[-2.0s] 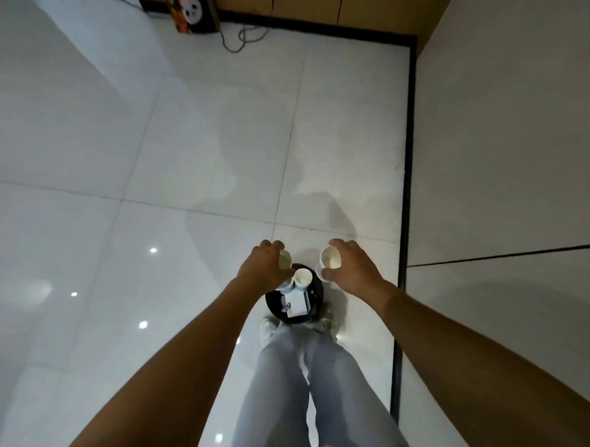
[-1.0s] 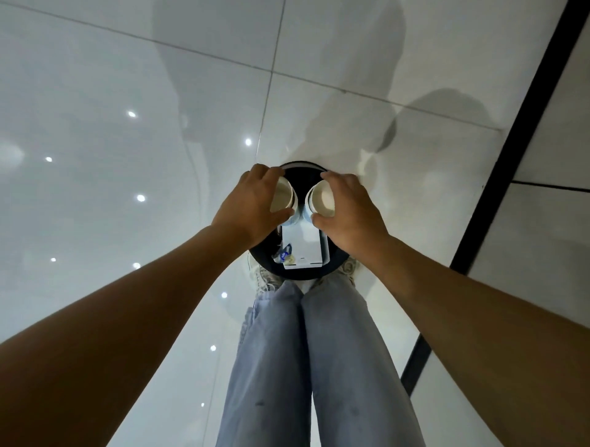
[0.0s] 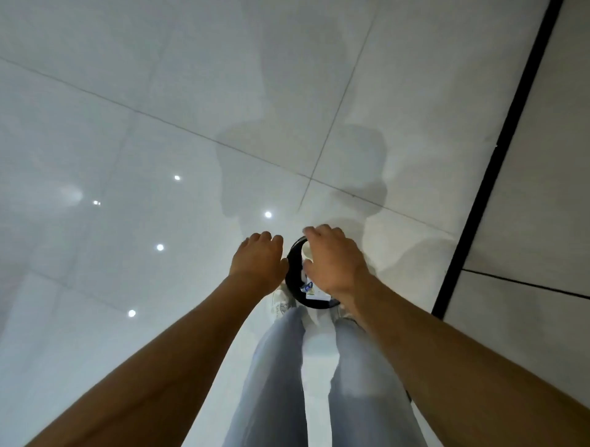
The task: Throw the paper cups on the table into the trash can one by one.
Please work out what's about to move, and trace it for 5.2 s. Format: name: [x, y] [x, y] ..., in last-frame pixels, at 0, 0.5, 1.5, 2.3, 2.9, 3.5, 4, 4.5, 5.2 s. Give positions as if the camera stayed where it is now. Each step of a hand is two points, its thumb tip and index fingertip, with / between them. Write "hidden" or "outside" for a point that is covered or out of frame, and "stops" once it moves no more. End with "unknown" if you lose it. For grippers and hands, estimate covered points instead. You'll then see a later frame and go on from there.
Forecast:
left hand: [287, 254]/[279, 238] [133, 410]/[115, 373] outside outside outside outside outside outside outside
right hand: [305, 252]/[304, 226] [167, 389]/[143, 328] outside outside outside outside outside outside outside

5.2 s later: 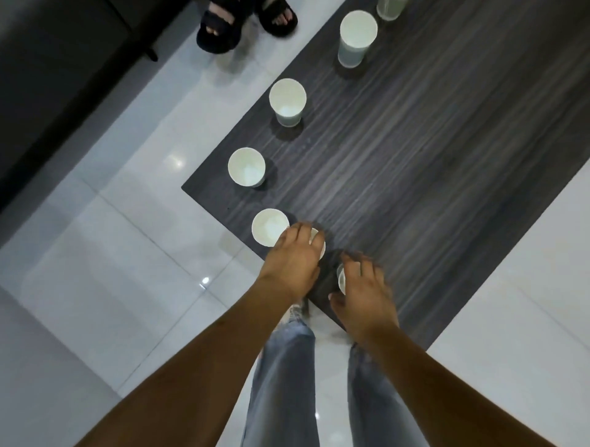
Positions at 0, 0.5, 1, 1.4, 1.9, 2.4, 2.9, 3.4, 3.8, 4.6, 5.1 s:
white paper cup: [317, 244] [323, 250] [343, 278] [521, 330] outside outside outside hidden outside outside outside
white paper cup: [344, 278] [343, 285] [378, 298] outside outside outside outside hidden outside outside outside
left hand: [316, 256]/[322, 222] [308, 264]/[334, 225] [333, 297]/[358, 252] [505, 350]/[535, 300] outside outside outside unknown
right hand: [328, 287]/[344, 249] [330, 296]/[348, 254] [365, 306]/[387, 267] outside outside outside outside unknown

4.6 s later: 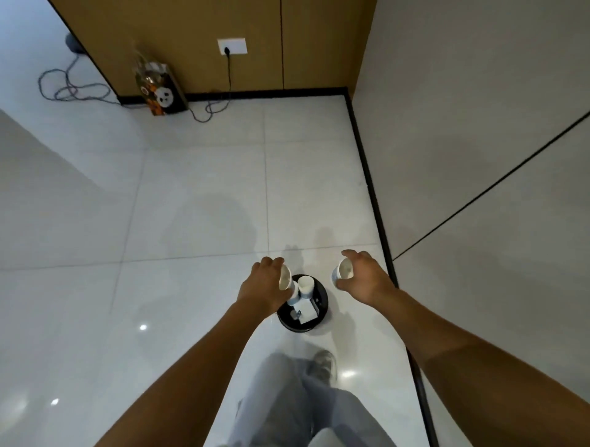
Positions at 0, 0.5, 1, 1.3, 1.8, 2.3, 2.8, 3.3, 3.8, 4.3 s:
white paper cup: [284, 277] [275, 252] [286, 263] [290, 279] [295, 288] [290, 279] hidden hidden hidden hidden
white paper cup: [343, 271] [330, 244] [315, 258] [305, 275] [304, 286] [302, 276] hidden hidden hidden hidden
left hand: [291, 286]/[281, 257] [282, 256]/[270, 238] [290, 266]/[280, 252] [294, 282]/[285, 269] [299, 292]/[290, 276] [296, 289]/[286, 273] [262, 271]/[249, 257] [209, 376]/[179, 369] outside unknown
right hand: [335, 280]/[343, 249] [325, 251]/[329, 232] [313, 263]/[312, 248] [304, 278]/[302, 266] [303, 293]/[298, 277] [302, 285]/[297, 266] [271, 270]/[266, 249] [211, 364]/[185, 338] outside unknown

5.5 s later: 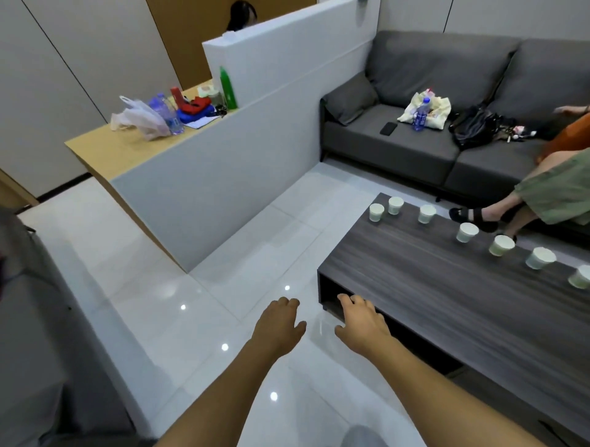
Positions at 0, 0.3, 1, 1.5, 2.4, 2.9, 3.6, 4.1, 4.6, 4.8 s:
white paper cup: [395, 206] [395, 206] [395, 206] [395, 206] [395, 206] [395, 206] [390, 205] [391, 186] [354, 192] [326, 209]
white paper cup: [376, 212] [376, 212] [376, 212] [376, 212] [376, 212] [376, 212] [377, 210] [374, 188] [325, 194] [298, 210]
left hand: [305, 317]/[296, 300] [297, 245]/[292, 234] [303, 170]/[303, 166] [315, 150]/[320, 148] [385, 154]/[392, 158] [401, 173]/[407, 179] [386, 202]/[396, 209] [388, 183]/[394, 191] [350, 186]/[357, 199] [322, 203]/[327, 217]
right hand: [338, 324]/[340, 295] [323, 250]/[326, 234] [321, 179]/[329, 173] [323, 161]/[335, 159] [380, 164]/[390, 172] [380, 178]/[387, 188] [375, 205]/[385, 214] [375, 182]/[380, 193] [330, 186]/[326, 199] [304, 201]/[298, 216]

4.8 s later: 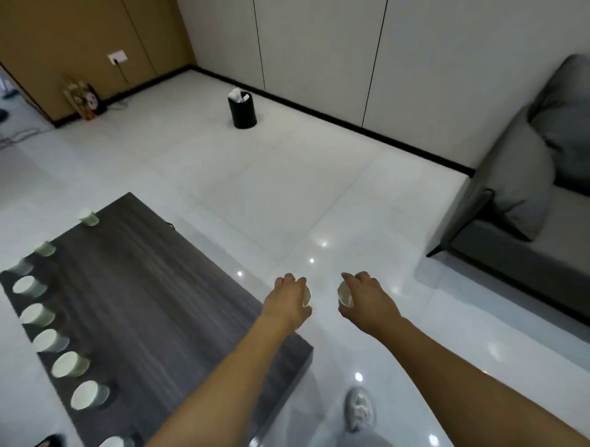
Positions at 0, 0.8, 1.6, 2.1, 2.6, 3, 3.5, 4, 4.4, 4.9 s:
white paper cup: [304, 295] [311, 152] [283, 75] [257, 54] [242, 36] [236, 21] [223, 27] [217, 44] [223, 72] [233, 92]
white paper cup: [345, 294] [337, 151] [303, 75] [276, 54] [260, 35] [253, 21] [238, 21] [228, 35] [231, 65] [236, 88]
left hand: [310, 304]/[303, 280] [316, 153]/[308, 142] [286, 73]/[279, 69] [261, 52]/[255, 48] [245, 34]/[240, 31] [238, 19]/[234, 18] [225, 24]/[221, 24] [219, 39]/[212, 42] [225, 68]/[218, 70] [234, 89]/[228, 91]
right hand: [338, 303]/[343, 270] [336, 154]/[335, 139] [302, 75]/[301, 69] [275, 55]/[275, 50] [259, 36]/[259, 32] [253, 21]/[251, 19] [237, 21]/[236, 20] [228, 34]/[226, 34] [232, 65]/[229, 65] [237, 88]/[233, 88]

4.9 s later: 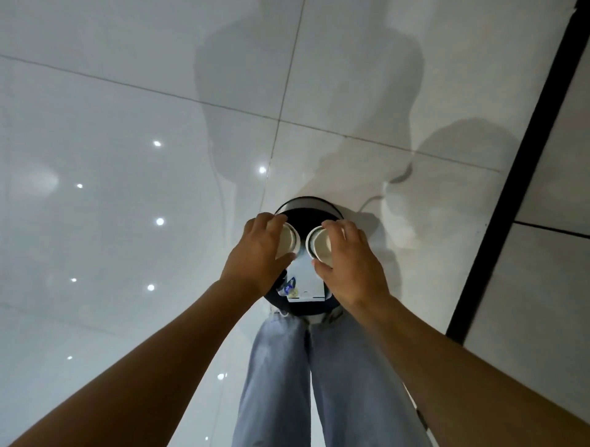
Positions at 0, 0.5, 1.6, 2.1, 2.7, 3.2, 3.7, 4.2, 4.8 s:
right hand: [315, 255]/[324, 219] [308, 258]/[311, 211] unknown

